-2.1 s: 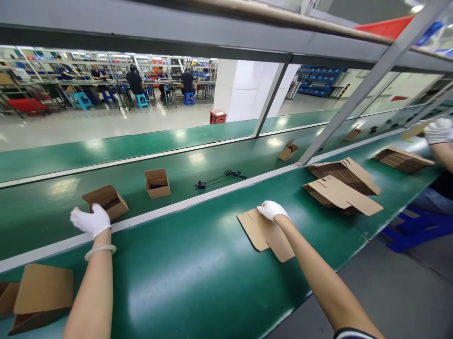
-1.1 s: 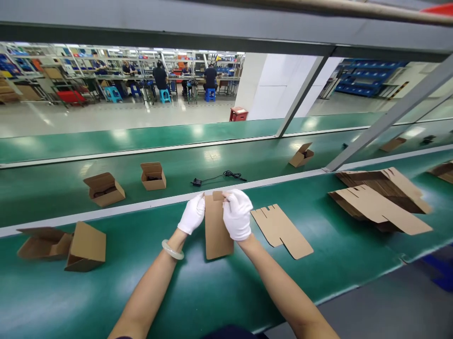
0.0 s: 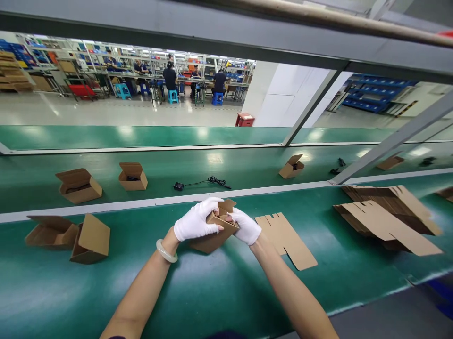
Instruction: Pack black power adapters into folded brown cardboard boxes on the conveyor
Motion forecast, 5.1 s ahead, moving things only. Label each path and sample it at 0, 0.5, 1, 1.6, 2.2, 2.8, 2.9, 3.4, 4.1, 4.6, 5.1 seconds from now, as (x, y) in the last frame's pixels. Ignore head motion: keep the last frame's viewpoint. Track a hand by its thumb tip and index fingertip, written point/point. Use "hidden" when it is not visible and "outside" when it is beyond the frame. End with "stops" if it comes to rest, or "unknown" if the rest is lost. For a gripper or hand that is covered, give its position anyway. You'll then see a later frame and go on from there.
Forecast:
brown folding cardboard box: (214, 229) (209, 241) (219, 208) (253, 211) (253, 211) (253, 211) (253, 211) (252, 213) (263, 210) (251, 178) (170, 176)
black power adapter with cord: (200, 184) (200, 184) (200, 184) (160, 184) (144, 167) (212, 188) (223, 190) (258, 207) (263, 213) (255, 181) (171, 178)
brown folding cardboard box: (286, 239) (286, 239) (286, 239) (286, 239) (286, 239) (286, 239) (286, 239) (286, 239) (286, 239) (283, 239) (262, 222)
left hand: (223, 228)/(219, 216) (218, 234)/(216, 221) (197, 192)/(199, 194) (152, 191)/(147, 189) (127, 160)/(132, 161) (205, 191)/(206, 184) (212, 195)/(212, 186) (239, 212)/(245, 197) (241, 211)/(246, 201) (231, 176)/(231, 176) (237, 190)/(231, 185)
right hand: (224, 214)/(217, 206) (211, 223)/(209, 222) (202, 221)/(195, 218) (215, 208)/(214, 207) (174, 192)/(171, 188) (208, 186)/(205, 183) (217, 189)/(214, 186) (251, 209)/(250, 207) (251, 224)/(251, 226) (284, 215)/(287, 220) (277, 202)/(274, 207)

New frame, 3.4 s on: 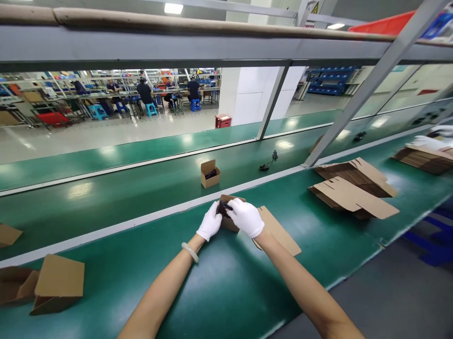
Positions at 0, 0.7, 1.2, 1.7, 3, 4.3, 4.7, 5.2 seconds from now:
brown folding cardboard box: (229, 213) (234, 209) (219, 180) (130, 196) stops
black power adapter with cord: (224, 208) (229, 213) (221, 182) (130, 198) stops
brown folding cardboard box: (277, 233) (277, 233) (268, 232) (245, 219) (211, 236) (212, 215) (239, 211) (239, 205)
black power adapter with cord: (268, 162) (268, 162) (268, 162) (268, 162) (268, 162) (268, 162) (191, 184) (174, 180)
left hand: (220, 214)/(223, 198) (222, 212)/(225, 202) (208, 180)/(208, 179) (215, 193)/(209, 189) (212, 234)/(208, 222) (196, 203)/(202, 205) (185, 194)/(181, 188) (171, 174)/(174, 173)
right hand: (229, 209)/(229, 207) (231, 224)/(232, 226) (263, 207)/(267, 212) (252, 197)/(252, 202) (232, 206)/(228, 198) (203, 224)/(194, 219) (233, 215)/(230, 217) (193, 218)/(193, 198)

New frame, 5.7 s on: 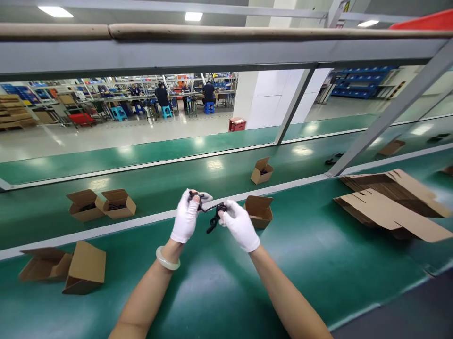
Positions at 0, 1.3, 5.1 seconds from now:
brown folding cardboard box: (259, 212) (259, 214) (69, 207)
black power adapter with cord: (209, 208) (248, 209) hidden
left hand: (198, 193)/(198, 193) (245, 213)/(248, 201) (234, 230)/(223, 195)
right hand: (218, 210)/(218, 207) (256, 216)/(254, 218) (227, 211)/(227, 212)

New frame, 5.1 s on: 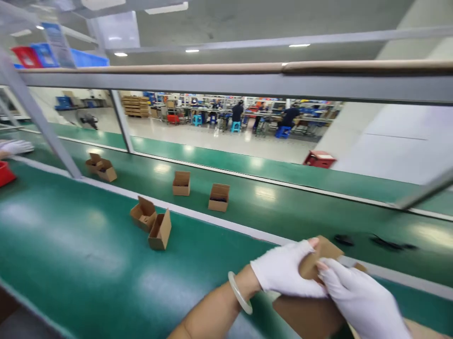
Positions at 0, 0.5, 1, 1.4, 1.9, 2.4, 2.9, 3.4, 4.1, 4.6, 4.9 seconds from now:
brown folding cardboard box: (316, 290) (328, 321) outside (334, 332) (325, 304) (340, 302) (340, 302) (340, 302) (336, 299) (352, 303) (356, 307)
black power adapter with cord: (369, 242) (369, 242) (369, 242) (369, 242) (369, 242) (324, 217) (444, 276) outside (389, 312) (364, 304) (300, 252)
left hand: (335, 297)/(321, 242) (342, 326)/(328, 297) outside/(365, 336) unknown
right hand: (323, 266)/(315, 265) (359, 293)/(332, 271) outside/(338, 324) (336, 322)/(320, 298) (320, 312)/(306, 303) (337, 313)/(321, 309) (246, 252)/(256, 232) (282, 259)/(274, 237) (346, 297)/(336, 292) (325, 308)/(320, 307) (327, 308)/(323, 311)

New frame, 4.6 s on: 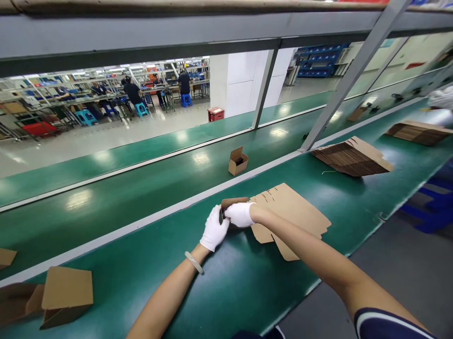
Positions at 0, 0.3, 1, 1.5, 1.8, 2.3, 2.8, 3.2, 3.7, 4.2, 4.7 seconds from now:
brown folding cardboard box: (233, 211) (233, 214) (155, 196) (59, 229) stops
black power adapter with cord: (223, 215) (191, 205) (156, 195) (130, 207) (130, 207) (130, 207) (130, 207) (130, 207) (130, 207) hidden hidden
brown folding cardboard box: hidden hidden (275, 223) (232, 226) (218, 231) (202, 243) (213, 233) (216, 240) (217, 250) (216, 241) (211, 241)
left hand: (225, 218)/(223, 205) (223, 216)/(222, 206) (143, 192)/(142, 190) (213, 198)/(213, 197) (199, 198)/(208, 203) (197, 204)/(203, 198) (213, 236)/(208, 221) (219, 241)/(213, 221) (219, 237)/(214, 221) (191, 239)/(197, 238) outside
right hand: (231, 222)/(231, 223) (231, 222)/(231, 225) (277, 197)/(282, 202) (237, 196)/(243, 202) (230, 203)/(224, 197) (205, 228)/(207, 226) (236, 203)/(231, 188) (225, 219)/(213, 205) (222, 219)/(213, 217) (214, 254)/(201, 254) (229, 279)/(219, 266)

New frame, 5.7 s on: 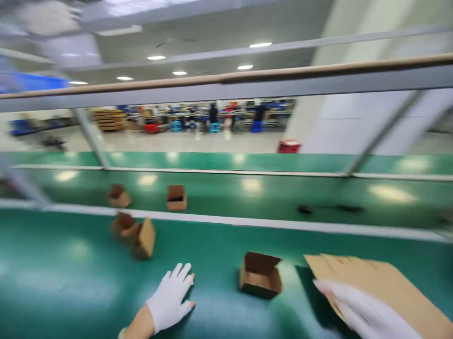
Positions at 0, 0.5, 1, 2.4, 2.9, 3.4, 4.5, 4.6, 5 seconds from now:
brown folding cardboard box: (260, 275) (260, 275) (260, 275) (260, 275) (260, 275) (260, 275) (259, 265) (259, 265) (228, 212)
black power adapter with cord: (328, 209) (313, 205) (285, 209) (256, 264) (267, 274) (288, 288) (251, 273) (251, 273) (228, 215)
left hand: (190, 301)/(195, 277) (251, 218)/(250, 208) (249, 207)/(243, 196) unknown
right hand: (321, 279)/(312, 271) (293, 204)/(295, 203) (268, 201)/(271, 205) (261, 271)/(256, 246) (279, 285)/(275, 272) (287, 287)/(290, 290) (248, 281)/(255, 277) (243, 283)/(251, 278) (328, 248)/(335, 257)

